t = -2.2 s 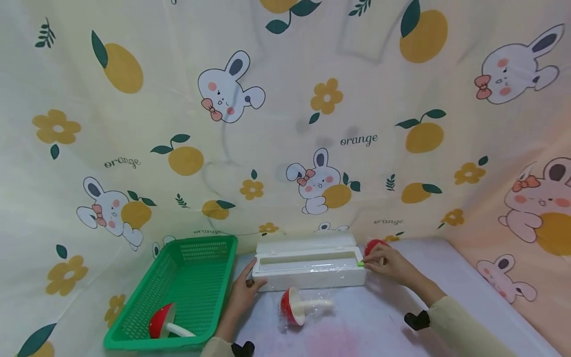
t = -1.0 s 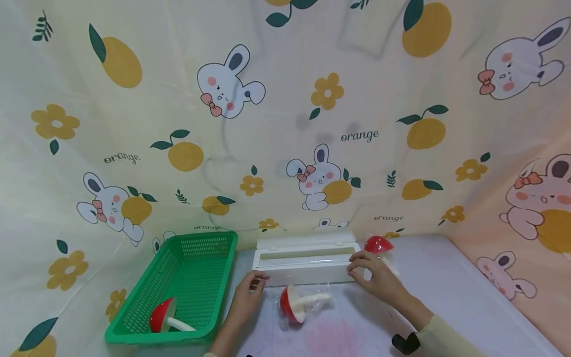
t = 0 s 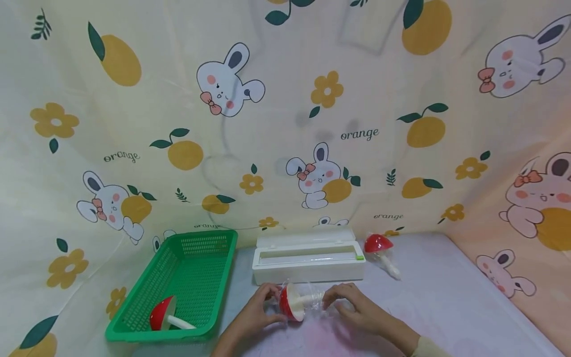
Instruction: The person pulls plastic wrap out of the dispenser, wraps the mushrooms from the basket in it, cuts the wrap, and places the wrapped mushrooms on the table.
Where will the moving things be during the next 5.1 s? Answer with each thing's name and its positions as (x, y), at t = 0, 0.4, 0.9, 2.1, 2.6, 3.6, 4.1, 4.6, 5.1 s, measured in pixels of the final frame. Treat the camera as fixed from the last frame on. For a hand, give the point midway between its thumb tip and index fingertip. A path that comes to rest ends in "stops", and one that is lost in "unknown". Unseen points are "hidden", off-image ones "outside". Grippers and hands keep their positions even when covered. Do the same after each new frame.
red-capped toy mushroom in plastic wrap: (295, 301) (296, 300) (294, 298) (298, 301) (298, 303) (301, 291) stops
left hand: (289, 307) (290, 296) (292, 294) (293, 289) (294, 293) (291, 290) (290, 289) (288, 286) (291, 283)
right hand: (333, 301) (321, 295) (312, 303) (318, 302) (317, 302) (320, 292) stops

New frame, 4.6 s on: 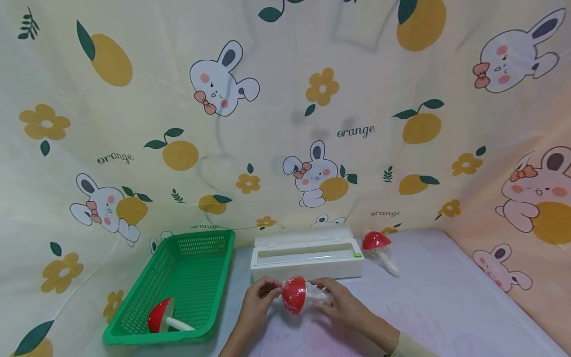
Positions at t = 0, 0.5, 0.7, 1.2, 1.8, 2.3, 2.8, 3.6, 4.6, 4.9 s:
red-capped toy mushroom in plastic wrap: (299, 296) (299, 293) (298, 295) (296, 297) (297, 288) (302, 300) (317, 287) (384, 246) (409, 251) (409, 247)
left hand: (287, 285) (289, 283) (289, 285) (287, 285) (287, 282) (293, 291) (288, 273) (270, 257) stops
right hand: (317, 294) (318, 293) (317, 294) (316, 298) (320, 295) (325, 309) (340, 294) (402, 259) (427, 263) (424, 253)

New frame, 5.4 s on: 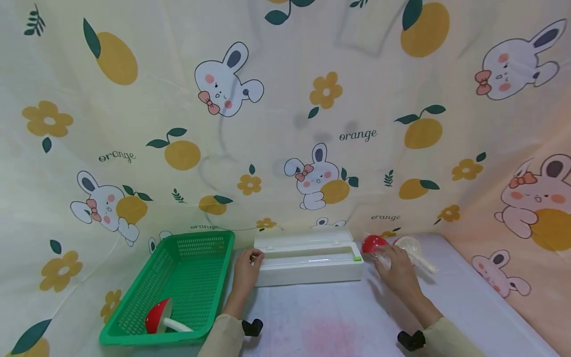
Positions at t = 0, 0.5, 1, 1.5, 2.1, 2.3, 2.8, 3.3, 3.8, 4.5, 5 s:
clear plastic wrap sheet: hidden (305, 259) (305, 258) (305, 255) (305, 250) (304, 249) (304, 246) (304, 242) (304, 237) (303, 232) (303, 229)
left hand: (268, 255) (268, 254) (268, 253) (268, 255) (267, 247) (266, 246) (265, 240) (264, 233) (262, 226) (260, 216) (258, 208)
right hand: (379, 256) (352, 259) (352, 257) (350, 252) (351, 242) (351, 240) (352, 234) (353, 227) (354, 220) (355, 208) (356, 199)

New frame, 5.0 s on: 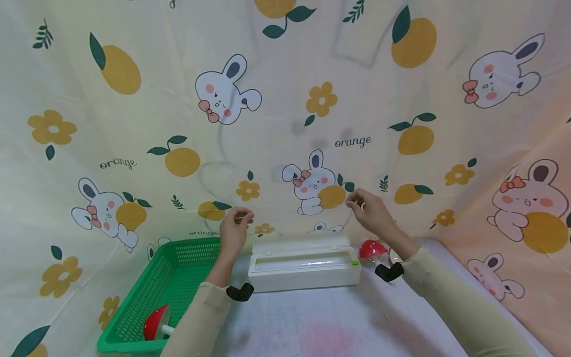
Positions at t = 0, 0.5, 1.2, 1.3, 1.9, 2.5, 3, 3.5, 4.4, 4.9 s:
clear plastic wrap sheet: (301, 233) (300, 227) (299, 224) (298, 225) (300, 241) (302, 259) (305, 277) (308, 296) (310, 316) (310, 318)
left hand: (257, 212) (255, 204) (251, 201) (250, 203) (248, 224) (247, 254) (249, 277) (262, 314) unknown
right hand: (352, 204) (353, 195) (352, 190) (352, 192) (359, 214) (366, 251) (369, 284) (376, 310) (373, 355) (371, 356)

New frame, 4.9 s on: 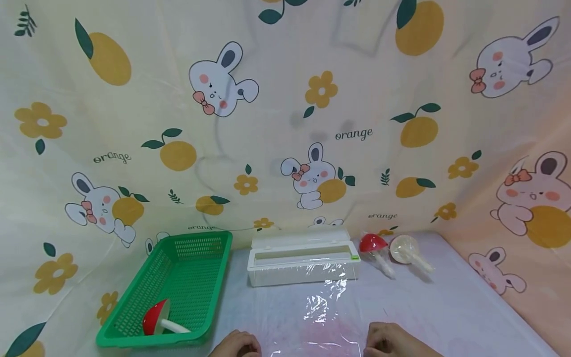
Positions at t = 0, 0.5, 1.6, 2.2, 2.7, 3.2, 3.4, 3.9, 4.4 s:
red-capped toy mushroom: (161, 319) (161, 319) (161, 319) (161, 319) (159, 320) (161, 319) (162, 320) (162, 315) (159, 291)
left hand: (266, 354) (266, 354) (212, 306) (178, 302) (168, 303) (170, 305) (170, 306) (167, 302) (159, 281)

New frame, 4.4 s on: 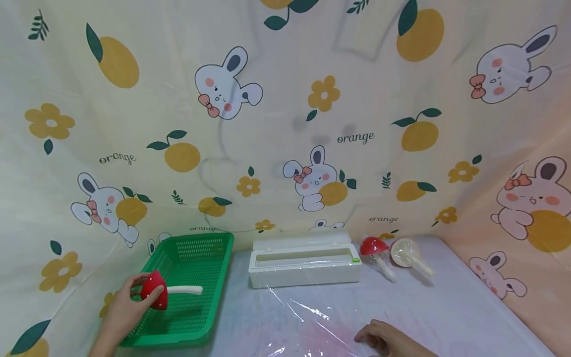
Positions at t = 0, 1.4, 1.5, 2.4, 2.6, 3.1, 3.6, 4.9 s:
red-capped toy mushroom: (162, 291) (262, 291) (270, 294) (301, 308) (302, 309) (302, 310) (301, 312) (294, 318)
left hand: (161, 281) (263, 282) (271, 283) (303, 299) (305, 302) (304, 303) (303, 306) (291, 315)

